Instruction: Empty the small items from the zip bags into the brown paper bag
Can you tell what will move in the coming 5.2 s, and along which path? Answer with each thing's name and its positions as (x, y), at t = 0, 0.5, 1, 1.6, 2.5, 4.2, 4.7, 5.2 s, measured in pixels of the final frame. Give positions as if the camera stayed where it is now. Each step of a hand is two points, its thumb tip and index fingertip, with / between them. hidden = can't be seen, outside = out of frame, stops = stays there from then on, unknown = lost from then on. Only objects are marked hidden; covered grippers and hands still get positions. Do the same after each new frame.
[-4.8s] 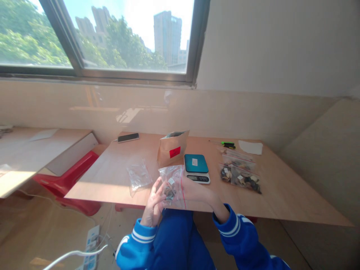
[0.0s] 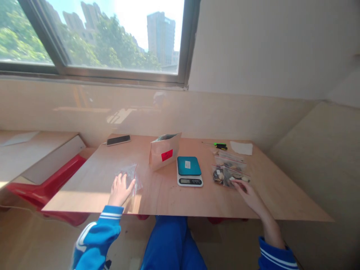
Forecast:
clear zip bag with red seal: (235, 178) (238, 182) (237, 186) (196, 195) (191, 206) (159, 184) (153, 184) (163, 183)
handful of dried herb slices: hidden hidden hidden hidden (186, 205) (179, 134) hidden hidden
right hand: (235, 183)/(231, 181) (241, 175)/(241, 175) (244, 176)/(243, 179) (197, 209)/(201, 219) (207, 191)/(208, 186) (178, 135)/(181, 127) (163, 142)/(161, 145) (171, 177)/(167, 181)

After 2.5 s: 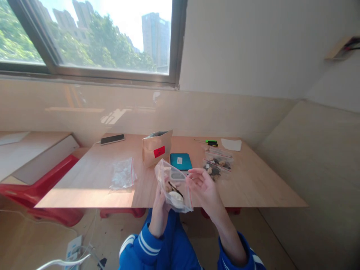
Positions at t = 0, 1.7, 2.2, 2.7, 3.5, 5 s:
clear zip bag with red seal: (173, 188) (152, 179) (147, 180) (156, 177) (164, 183) (140, 173)
handful of dried herb slices: (175, 195) (168, 130) hidden hidden hidden hidden
handful of dried herb pieces: hidden hidden hidden (151, 182) (159, 190) (158, 134)
left hand: (164, 187)/(165, 176) (142, 179)/(149, 176) (138, 180)/(143, 177) (145, 183)/(146, 174) (159, 188)/(161, 178) (132, 185)/(133, 173)
right hand: (190, 178)/(192, 174) (167, 131)/(170, 124) (155, 139)/(153, 142) (161, 171)/(158, 174) (158, 189)/(152, 183) (157, 136)/(153, 134)

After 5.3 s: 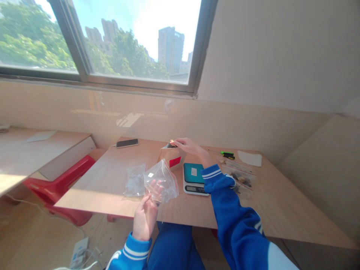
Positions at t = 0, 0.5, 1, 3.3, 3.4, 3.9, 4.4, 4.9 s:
clear zip bag with red seal: (161, 182) (160, 182) (171, 191) (137, 179) stops
clear zip bag with red seal: (231, 185) (231, 185) (231, 185) (234, 191) (236, 194) (201, 199) (196, 202) (215, 202)
left hand: (152, 195)/(152, 181) (153, 201)/(152, 179) (166, 203)/(162, 185) (148, 185)/(147, 179) (150, 184)/(150, 177) (203, 204)/(204, 210) (197, 206)/(199, 213) (191, 209)/(198, 220)
right hand: (173, 142)/(170, 146) (177, 149)/(173, 152) (170, 206)/(164, 205) (241, 186)/(238, 186) (242, 186)/(239, 187) (208, 206)/(205, 210) (202, 211)/(201, 217) (237, 189)/(235, 192)

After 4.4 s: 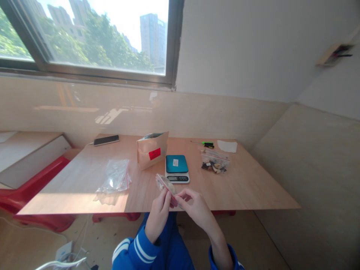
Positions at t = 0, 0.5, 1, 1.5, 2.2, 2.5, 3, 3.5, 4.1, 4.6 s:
clear zip bag with red seal: (168, 187) (182, 184) (160, 182) (163, 196) (158, 192) (155, 191) (152, 189) (148, 185) (142, 187) (139, 188)
handful of black and white herb slices: hidden (184, 186) (159, 189) (164, 194) (161, 191) (159, 188) (160, 178) (166, 143) (152, 131) (153, 128)
left hand: (172, 192)/(175, 198) (163, 194)/(171, 204) (153, 184)/(160, 178) (154, 189)/(162, 191) (150, 184)/(158, 182) (147, 182)/(157, 181) (144, 182)/(154, 181) (138, 184)/(147, 182) (132, 186)/(140, 184) (130, 186)/(138, 183)
right hand: (176, 196)/(174, 201) (204, 172)/(205, 175) (182, 178)/(181, 171) (161, 211)/(154, 190) (160, 210)/(153, 186) (157, 206)/(155, 182) (159, 188)/(158, 169) (166, 146)/(169, 137) (153, 136)/(149, 130) (154, 132)/(149, 128)

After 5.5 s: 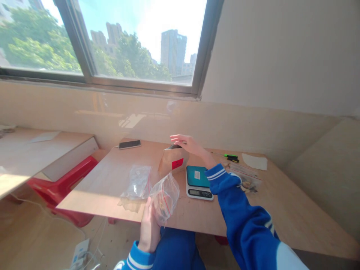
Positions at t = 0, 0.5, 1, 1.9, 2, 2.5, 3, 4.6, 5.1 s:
clear zip bag with red seal: (165, 197) (171, 195) (171, 199) (161, 192) (160, 191) (160, 189) (157, 193) (142, 175) (145, 182)
handful of dark herb pieces: hidden (171, 206) (175, 202) (186, 141) (178, 146) hidden hidden hidden hidden
left hand: (153, 197)/(160, 193) (166, 206)/(165, 188) (168, 204)/(164, 192) (158, 199)/(154, 187) (157, 199)/(153, 187) (160, 200)/(154, 186) (159, 200)/(152, 192) (136, 191)/(128, 178) (151, 191)/(148, 185)
right hand: (176, 142)/(170, 138) (182, 197)/(176, 194) (175, 213)/(168, 195) (186, 143)/(180, 135) (184, 147)/(174, 146) (181, 173)/(175, 177) (169, 204)/(170, 188) (216, 158)/(213, 155) (244, 178)/(242, 181)

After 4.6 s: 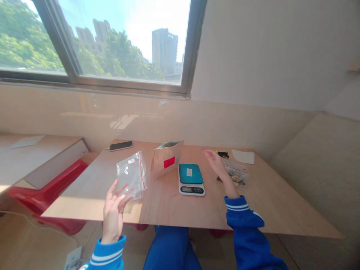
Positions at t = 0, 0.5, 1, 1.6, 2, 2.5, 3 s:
clear zip bag with red seal: (132, 175) (134, 182) (132, 187) stops
clear zip bag with red seal: (237, 175) (232, 172) (176, 211) (161, 215) (193, 218) (183, 231) (175, 221)
left hand: (126, 192)/(119, 180) (141, 191)/(139, 185) (182, 210)/(186, 211) (171, 209)/(174, 216) (165, 215)/(169, 235) (165, 209)/(169, 197) (164, 209)/(163, 201)
right hand: (205, 154)/(202, 152) (232, 172)/(230, 175) (183, 209)/(175, 210) (174, 210)/(170, 214) (208, 191)/(206, 193) (196, 197)/(198, 189) (170, 224)/(168, 203)

